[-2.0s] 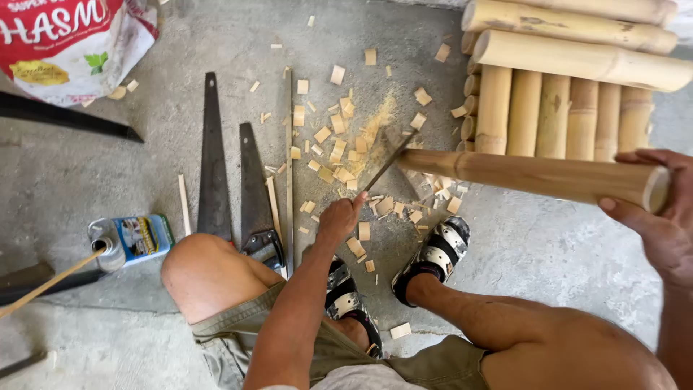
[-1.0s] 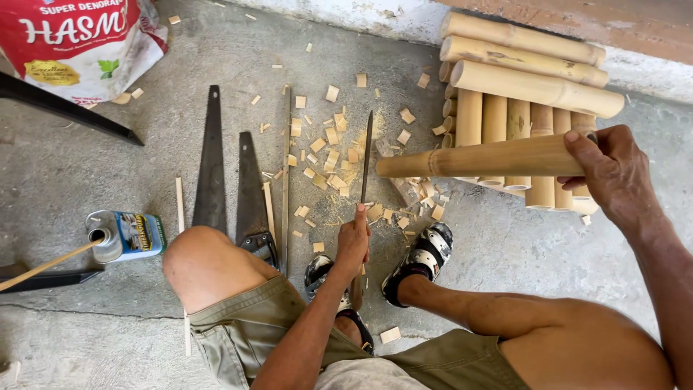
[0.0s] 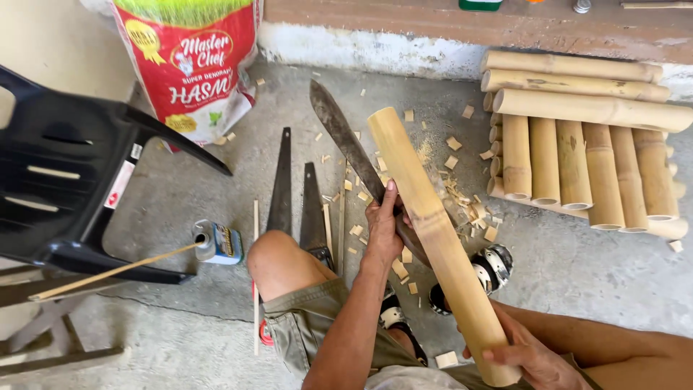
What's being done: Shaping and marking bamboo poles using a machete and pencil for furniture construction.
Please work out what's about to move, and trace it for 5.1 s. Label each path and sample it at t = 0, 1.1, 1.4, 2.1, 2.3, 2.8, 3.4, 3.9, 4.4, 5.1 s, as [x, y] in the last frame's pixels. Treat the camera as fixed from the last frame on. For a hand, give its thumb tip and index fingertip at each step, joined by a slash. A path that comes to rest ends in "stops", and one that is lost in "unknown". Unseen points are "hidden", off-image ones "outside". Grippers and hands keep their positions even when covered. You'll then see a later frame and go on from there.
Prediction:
bamboo pole section: [440, 241] [472, 251] [477, 252] [473, 270] [475, 259] [478, 245] stops
machete: [361, 163] [382, 138] [393, 133] [396, 196] [412, 209] [463, 235] [445, 229] [425, 217] [451, 226] [446, 228]
left hand: [393, 184]/[400, 197] [435, 189]/[427, 191] [442, 190]/[436, 193] [423, 209]/[417, 223] [424, 219]/[413, 236] [446, 247]/[420, 257] [432, 241]/[411, 260] [417, 227]/[396, 252] [437, 236]/[416, 257] [435, 240]/[411, 259]
right hand: [495, 356]/[464, 301] [489, 309]/[459, 281] [494, 311]/[465, 280] [517, 317]/[499, 285] [501, 293]/[498, 278] [518, 264]/[503, 256] [519, 268]/[508, 261] [519, 270]/[510, 262] [523, 267]/[506, 260] [516, 278]/[509, 267]

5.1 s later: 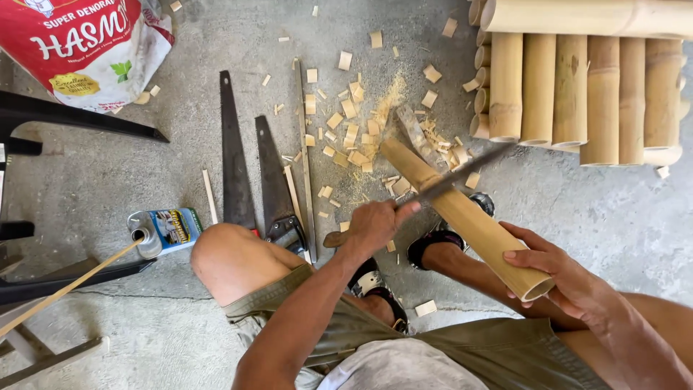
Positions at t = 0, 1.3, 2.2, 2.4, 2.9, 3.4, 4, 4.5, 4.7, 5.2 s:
bamboo pole section: [463, 217] [456, 226] [453, 229] [453, 227] [448, 233] [451, 230] [455, 221] [450, 226] stops
machete: [428, 193] [422, 194] [421, 197] [434, 208] [406, 198] [394, 177] [441, 213] [417, 193] [437, 208] [391, 181]
left hand: [416, 210]/[391, 229] [407, 213]/[382, 230] [408, 215]/[381, 231] [421, 225]/[391, 238] [401, 211]/[373, 233] [383, 194]/[362, 226] [424, 229]/[394, 237] [406, 211]/[384, 224] [422, 226]/[392, 235] [386, 197]/[364, 221]
right hand: [508, 255]/[499, 233] [496, 272]/[500, 242] [483, 278]/[495, 239] [480, 277]/[494, 240] [487, 297]/[486, 254] [502, 265]/[495, 250] [490, 270]/[488, 253] [483, 286]/[494, 249] [483, 282]/[492, 248] [484, 287]/[494, 255]

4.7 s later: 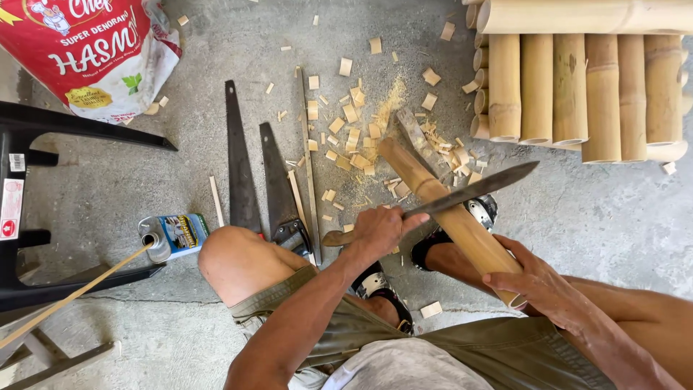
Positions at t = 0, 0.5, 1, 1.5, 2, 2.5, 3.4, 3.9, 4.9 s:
machete: [439, 205] [393, 180] [432, 204] [413, 195] [434, 209] [415, 198] [409, 195] [430, 215] [405, 206]
left hand: [424, 222]/[395, 233] [388, 196]/[367, 220] [418, 222]/[393, 232] [404, 209]/[383, 225] [417, 225]/[388, 234] [403, 214]/[382, 229] [399, 210]/[374, 232] [413, 232]/[384, 243] [397, 222]/[371, 236]
right hand: [486, 276]/[495, 243] [487, 281]/[498, 250] [487, 279]/[497, 243] [486, 279]/[498, 246] [488, 276]/[494, 253] [492, 278]/[496, 252] [484, 288]/[494, 252] [478, 285]/[493, 251] [477, 289]/[492, 253]

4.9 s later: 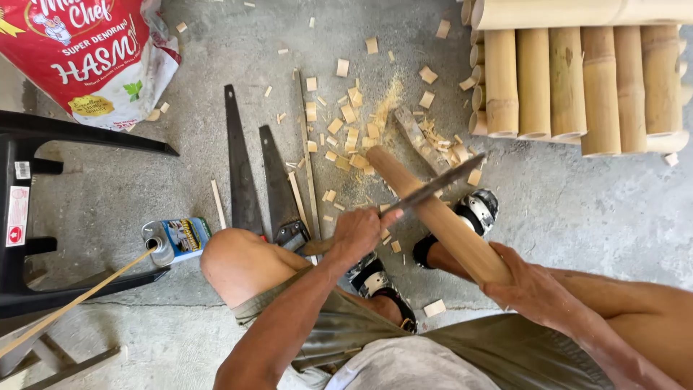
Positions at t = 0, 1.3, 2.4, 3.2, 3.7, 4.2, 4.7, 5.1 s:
bamboo pole section: [442, 222] [440, 222] [432, 218] [443, 224] [437, 245] [433, 213] [452, 190] [467, 177]
machete: [406, 203] [416, 206] [409, 208] [349, 157] outside outside outside outside
left hand: [399, 218]/[374, 234] [405, 221]/[376, 233] [399, 220]/[371, 233] [349, 159]/[340, 195] outside [264, 389]/outside [250, 361]/[241, 369] [215, 351]/[207, 352]
right hand: [481, 283]/[495, 247] [480, 290]/[491, 241] [483, 290]/[490, 235] [474, 280]/[470, 233] [409, 236]/[419, 223] [423, 222]/[428, 192] [411, 236]/[458, 189] [429, 220]/[486, 178]

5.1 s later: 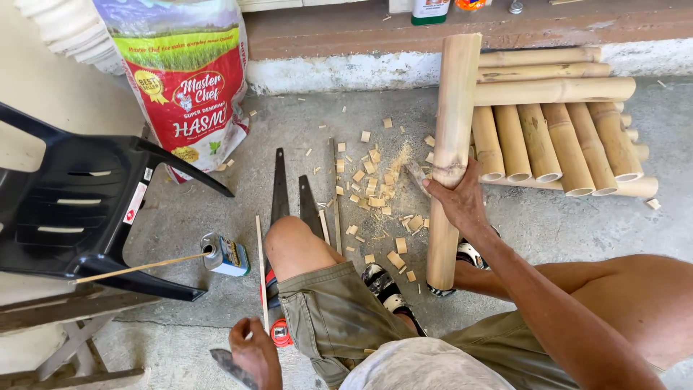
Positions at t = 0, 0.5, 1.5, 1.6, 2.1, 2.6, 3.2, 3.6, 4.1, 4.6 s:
bamboo pole section: [452, 163] [441, 110] [405, 159] [409, 163] [406, 168] [414, 182] [415, 181] [412, 176] stops
wooden support block: [418, 179] [418, 179] [416, 155] stops
long metal straightedge: [335, 195] [335, 195] [335, 195] [335, 195] [335, 195] [339, 196] [359, 152] [407, 154] [414, 156] [417, 176]
left hand: [253, 321]/[245, 325] [460, 197]/[418, 166] [407, 197]/[396, 194] [411, 198]/[398, 194] [393, 197]/[374, 196] [347, 243]/[341, 242] [371, 206]/[367, 208] [400, 206]/[397, 201] [404, 206]/[399, 203] [311, 229]/[309, 233]
right hand: [425, 182]/[462, 158] [462, 76]/[456, 92] [433, 166]/[434, 156] [432, 166]/[433, 156] [418, 168]/[433, 163] [401, 192]/[420, 193] [399, 194]/[420, 195] [410, 182]/[421, 189] [411, 188]/[414, 189] [416, 183]/[418, 182]

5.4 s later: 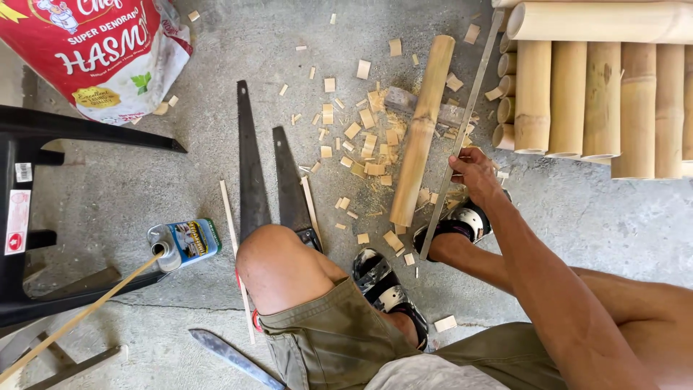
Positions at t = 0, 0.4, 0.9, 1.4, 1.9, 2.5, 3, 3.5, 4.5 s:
bamboo pole section: [422, 130] [422, 130] [422, 130] [422, 130] [428, 138] [425, 136] [426, 138] [422, 144] [420, 120]
long metal straightedge: [461, 135] [459, 155] [411, 166] [392, 148] [368, 140] [382, 138] [385, 134] [389, 128] [433, 118]
yellow pencil: hidden hidden [292, 244] [371, 216] [364, 223] [370, 222] [371, 221] [378, 218] [416, 202]
right hand: [451, 156]/[454, 153] [453, 166]/[454, 162] [405, 180]/[407, 174] [402, 176]/[408, 176] [406, 181]/[436, 170] [404, 175]/[434, 161] [412, 176]/[427, 169] [410, 176]/[428, 172] [417, 167]/[422, 157]

